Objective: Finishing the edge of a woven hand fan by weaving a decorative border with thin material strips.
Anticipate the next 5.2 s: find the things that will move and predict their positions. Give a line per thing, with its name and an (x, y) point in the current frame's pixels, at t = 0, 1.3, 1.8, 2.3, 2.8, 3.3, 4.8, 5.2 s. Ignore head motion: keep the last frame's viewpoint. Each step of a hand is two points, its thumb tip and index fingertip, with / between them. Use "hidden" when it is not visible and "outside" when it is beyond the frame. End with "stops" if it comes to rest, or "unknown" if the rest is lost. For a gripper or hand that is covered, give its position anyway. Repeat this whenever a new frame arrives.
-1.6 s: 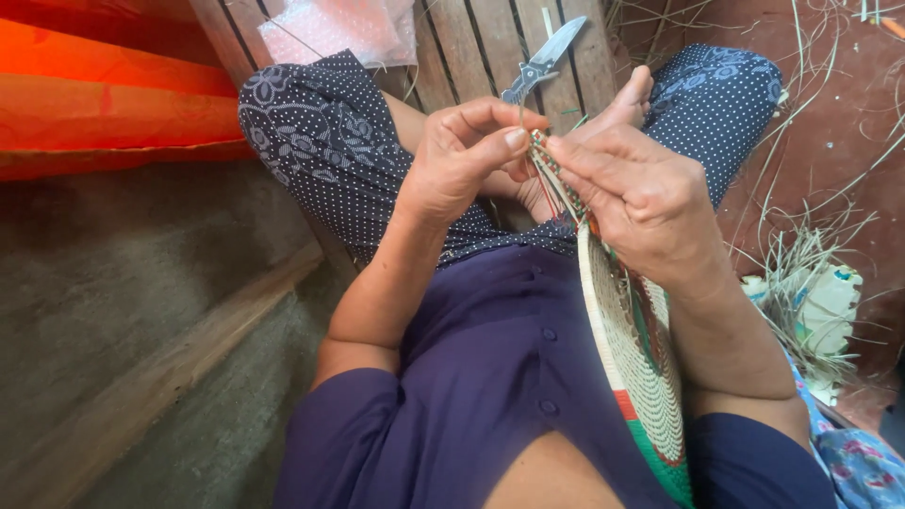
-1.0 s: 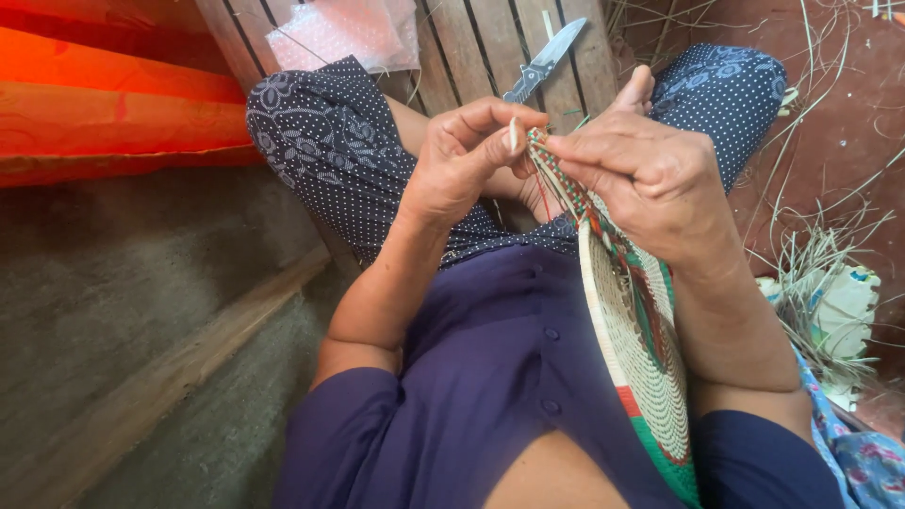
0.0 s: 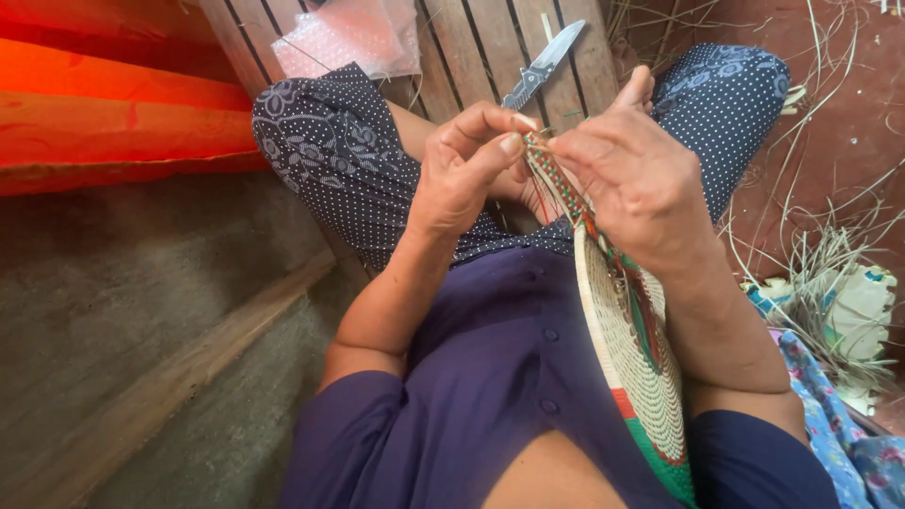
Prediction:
thin pale weaving strip: (525, 122) (533, 116) (555, 126) (496, 145) (504, 140) (509, 165) (496, 93) (508, 78)
left hand: (520, 137)/(529, 131) (524, 134)/(532, 126) (528, 136)/(539, 131) (523, 140)/(538, 134) (517, 137)/(531, 130) (518, 144)/(534, 125) (482, 101)/(490, 117) (499, 128)/(507, 126)

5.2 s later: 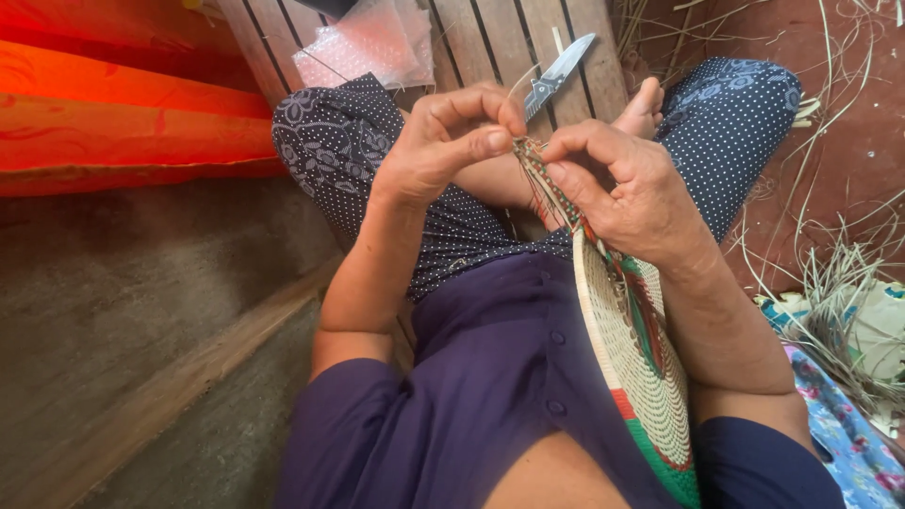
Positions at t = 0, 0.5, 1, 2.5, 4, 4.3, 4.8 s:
woven hand fan with green and red trim: (632, 328) (631, 329) (632, 329) (642, 334) (611, 316) (605, 314) (604, 313)
thin pale weaving strip: (518, 88) (512, 137) (513, 138) (547, 131) (487, 146) stops
left hand: (508, 135)/(517, 134) (511, 122)/(521, 120) (494, 101)/(530, 97) (528, 130)/(541, 145) (479, 141)/(469, 146) stops
right hand: (555, 164)/(548, 157) (556, 165)/(549, 157) (554, 167)/(549, 157) (581, 182)/(557, 155) (510, 163)/(514, 153) stops

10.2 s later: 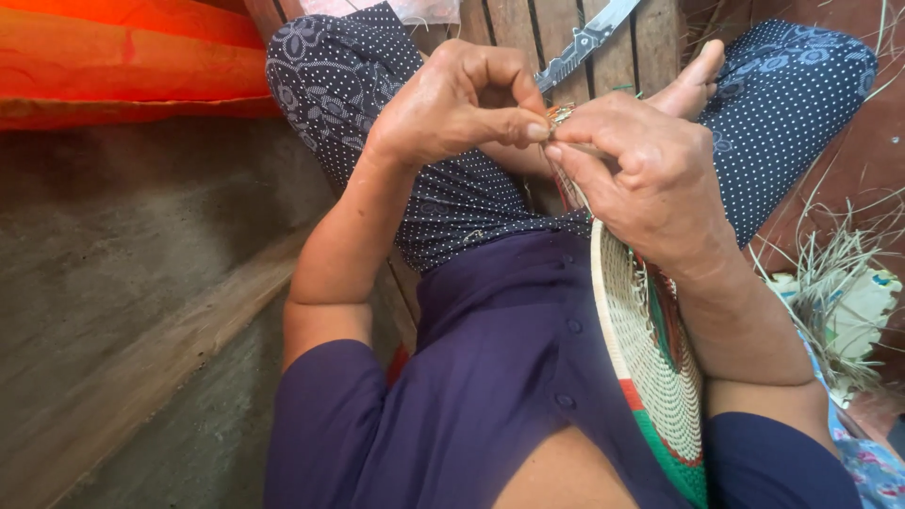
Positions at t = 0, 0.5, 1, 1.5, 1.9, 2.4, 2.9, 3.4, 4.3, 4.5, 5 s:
woven hand fan with green and red trim: (651, 331) (651, 329) (661, 334) (659, 332) (664, 325) (674, 329) (669, 327) (676, 338) (685, 347) stops
thin pale weaving strip: (552, 136) (539, 111) (542, 109) (549, 113) (577, 150) (565, 142) (564, 100) (572, 102) (639, 204) (644, 220) (631, 153)
left hand: (552, 129)/(539, 125) (550, 139)/(557, 111) (554, 146)/(563, 113) (554, 143)/(565, 109) (553, 146)/(565, 114) (550, 144)/(564, 112) (547, 100)/(569, 84) (572, 122)/(596, 103) (579, 120)/(569, 95) (581, 119)/(584, 98) (590, 122)/(581, 102)
right hand: (557, 136)/(556, 140) (585, 126)/(583, 148) (560, 138)/(573, 140) (570, 129)/(588, 143) (602, 167)/(616, 182) (580, 170)/(602, 171) (596, 149)/(604, 149) (607, 155)/(615, 155) (639, 162)/(632, 164) (656, 160)/(645, 157) (594, 163)/(624, 125)

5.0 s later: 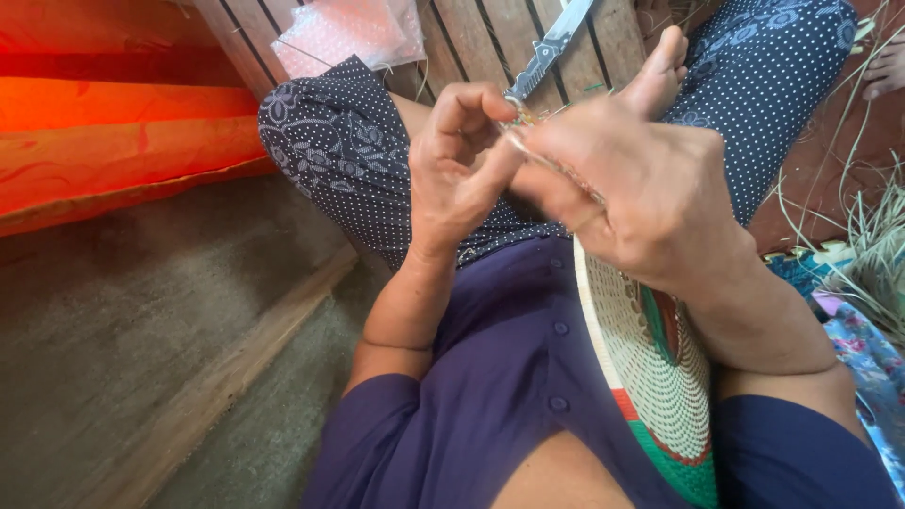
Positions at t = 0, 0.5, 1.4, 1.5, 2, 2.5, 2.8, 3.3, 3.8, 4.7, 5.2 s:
woven hand fan with green and red trim: (648, 336) (643, 333) (644, 360) (641, 358) (638, 336) (640, 335) (639, 334) (658, 344) (653, 335) (644, 329) (644, 326)
thin pale weaving strip: (544, 158) (529, 150) (494, 129) (492, 127) (476, 126) (498, 141) (542, 159) (542, 159) (525, 143) (505, 142) (503, 137)
left hand: (521, 133)/(506, 116) (505, 129)/(502, 119) (498, 132)/(500, 125) (499, 133)/(499, 124) (500, 133)/(500, 125) (474, 131)/(498, 116) (502, 150)/(519, 148) (524, 163)/(514, 156) (520, 151)/(508, 140) (485, 123)/(478, 132) (488, 123)/(477, 128)
right hand: (515, 173)/(529, 135) (560, 151)/(542, 144) (573, 172)/(546, 166) (554, 159)/(544, 168) (539, 154)/(529, 143) (537, 164)/(541, 152) (528, 168)/(547, 157) (551, 173)/(541, 148) (537, 154)/(540, 164) (519, 164)/(531, 145) (518, 164)/(532, 147)

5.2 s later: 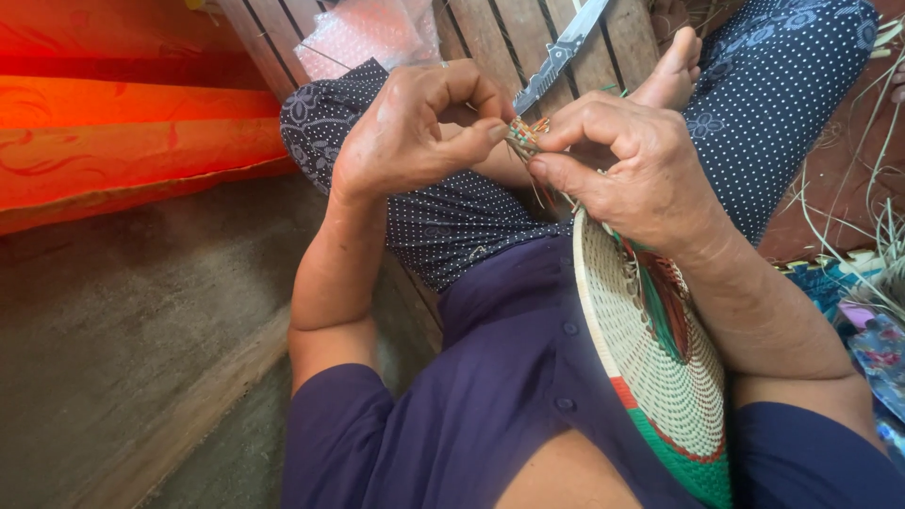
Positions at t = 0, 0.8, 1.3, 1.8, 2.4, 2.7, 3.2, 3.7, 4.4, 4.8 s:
woven hand fan with green and red trim: (652, 322) (654, 325) (655, 337) (672, 363) (632, 425) (590, 449) outside outside outside (524, 480)
thin pale weaving strip: (515, 136) (532, 146) (521, 138) (541, 136) (675, 147) (763, 404) outside outside outside outside
left hand: (501, 122)/(490, 127) (534, 149)/(507, 142) (544, 162)/(544, 125) (556, 169)/(559, 101) (664, 213)/(715, 180) (698, 428)/(771, 428) outside outside outside outside
right hand: (530, 162)/(543, 145) (535, 164)/(544, 142) (557, 145)/(568, 166) (617, 201)/(626, 216) (673, 314)/(678, 302) (653, 416)/(648, 408) outside outside outside outside

